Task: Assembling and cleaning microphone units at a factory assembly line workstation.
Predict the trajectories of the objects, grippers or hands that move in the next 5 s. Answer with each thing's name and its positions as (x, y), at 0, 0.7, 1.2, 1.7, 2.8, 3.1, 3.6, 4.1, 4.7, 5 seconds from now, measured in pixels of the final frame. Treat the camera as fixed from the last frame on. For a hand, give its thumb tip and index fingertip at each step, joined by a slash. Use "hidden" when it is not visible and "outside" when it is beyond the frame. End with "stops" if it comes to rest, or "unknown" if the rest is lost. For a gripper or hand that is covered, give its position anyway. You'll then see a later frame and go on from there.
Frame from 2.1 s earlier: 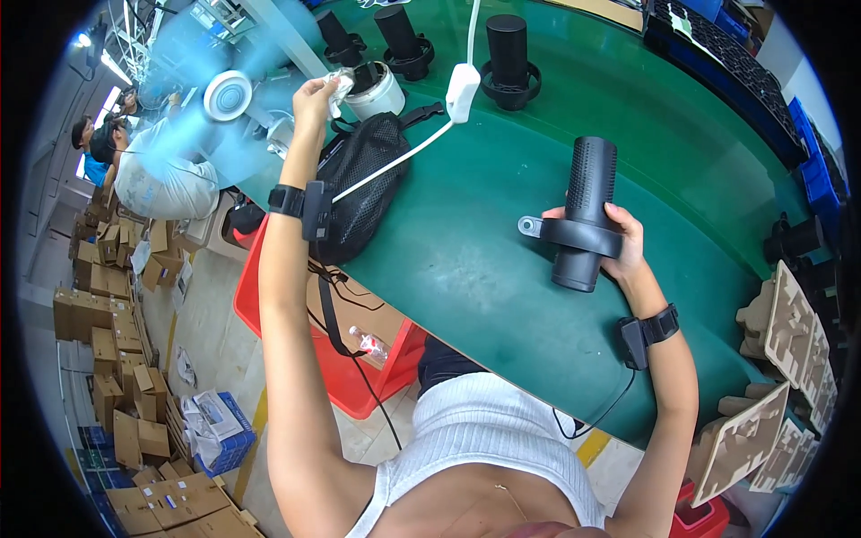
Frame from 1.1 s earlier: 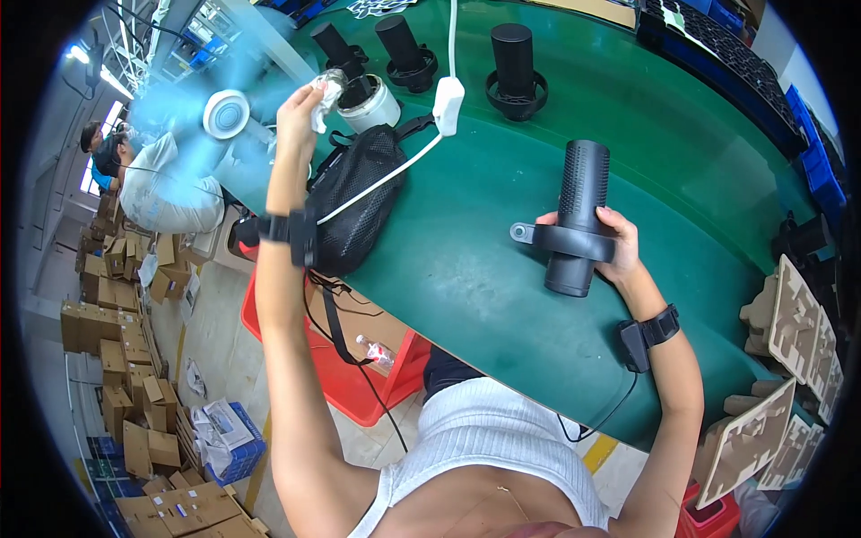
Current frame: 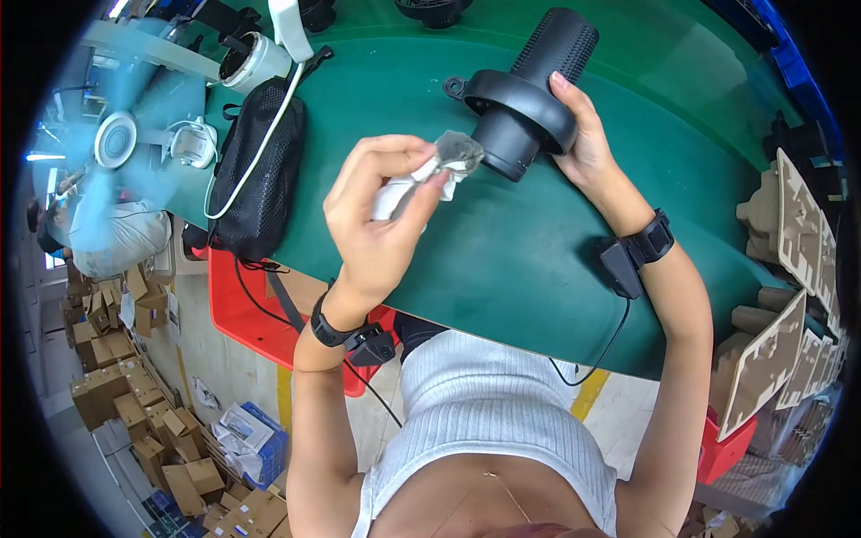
black microphone with ring mount: (533, 94) (525, 94) (518, 98) (518, 100) (514, 108) (513, 108) (511, 107) stops
stained white cleaning cloth: (433, 171) (477, 157) (473, 163) (496, 179) (488, 201) (454, 179) (463, 200) (465, 205) (492, 237) (497, 209)
left hand: (437, 174)/(423, 160) (465, 175)/(477, 150) (464, 178)/(477, 152) (479, 188)/(487, 166) (478, 223)/(491, 200) (451, 190)/(450, 170) (453, 216)/(460, 197) (460, 216)/(463, 199) (478, 255)/(486, 234) (480, 228)/(488, 214)
right hand: (553, 71)/(526, 75) (529, 86)/(519, 75) (522, 87)/(513, 75) (520, 91)/(514, 75) (513, 96)/(510, 79) unknown

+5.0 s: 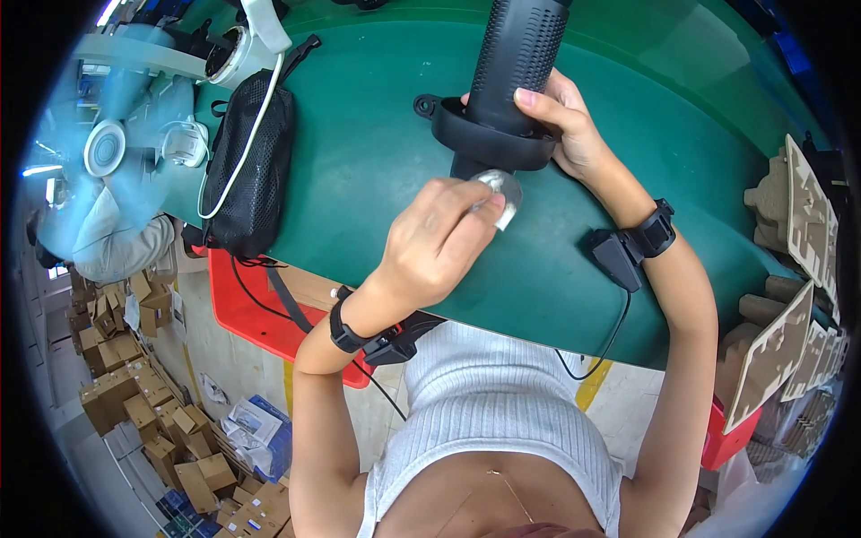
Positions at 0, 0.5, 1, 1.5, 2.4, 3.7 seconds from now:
stained white cleaning cloth: (499, 198) (490, 205) (451, 193) (412, 183) (497, 204) (489, 199)
left hand: (482, 218)/(490, 204) (480, 222)/(476, 212) (449, 205)/(440, 189) (419, 182)/(399, 171) (490, 215)/(484, 201) (482, 204)/(472, 190)

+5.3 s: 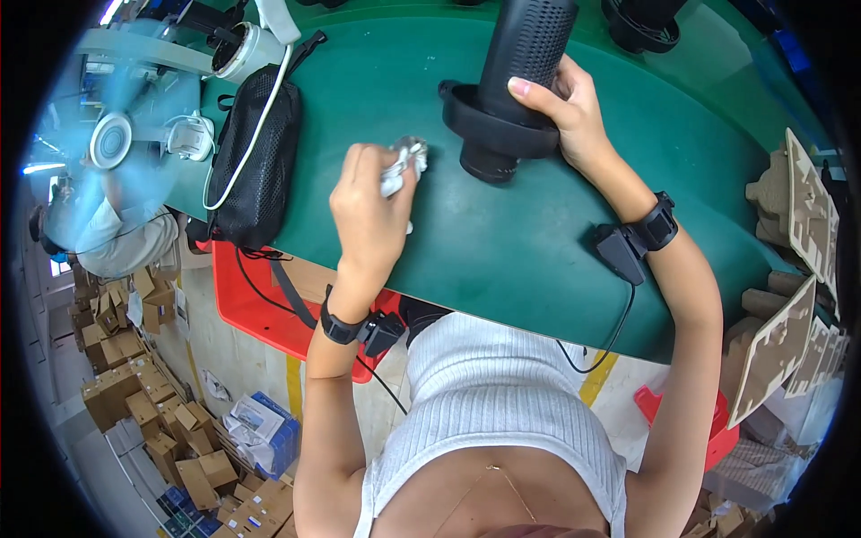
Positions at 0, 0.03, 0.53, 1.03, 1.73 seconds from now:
black microphone with ring mount: (515, 89) (516, 85) (526, 73) hidden (754, 64)
stained white cleaning cloth: (405, 165) (398, 167) (346, 148) (326, 131) (316, 139)
left hand: (411, 165)/(395, 162) (400, 165)/(385, 164) (348, 141)/(333, 145) (332, 132)/(287, 108) (535, 110)/(539, 83)
right hand: (511, 84)/(509, 54) (509, 83)/(510, 53) (513, 66)/(525, 44) unknown

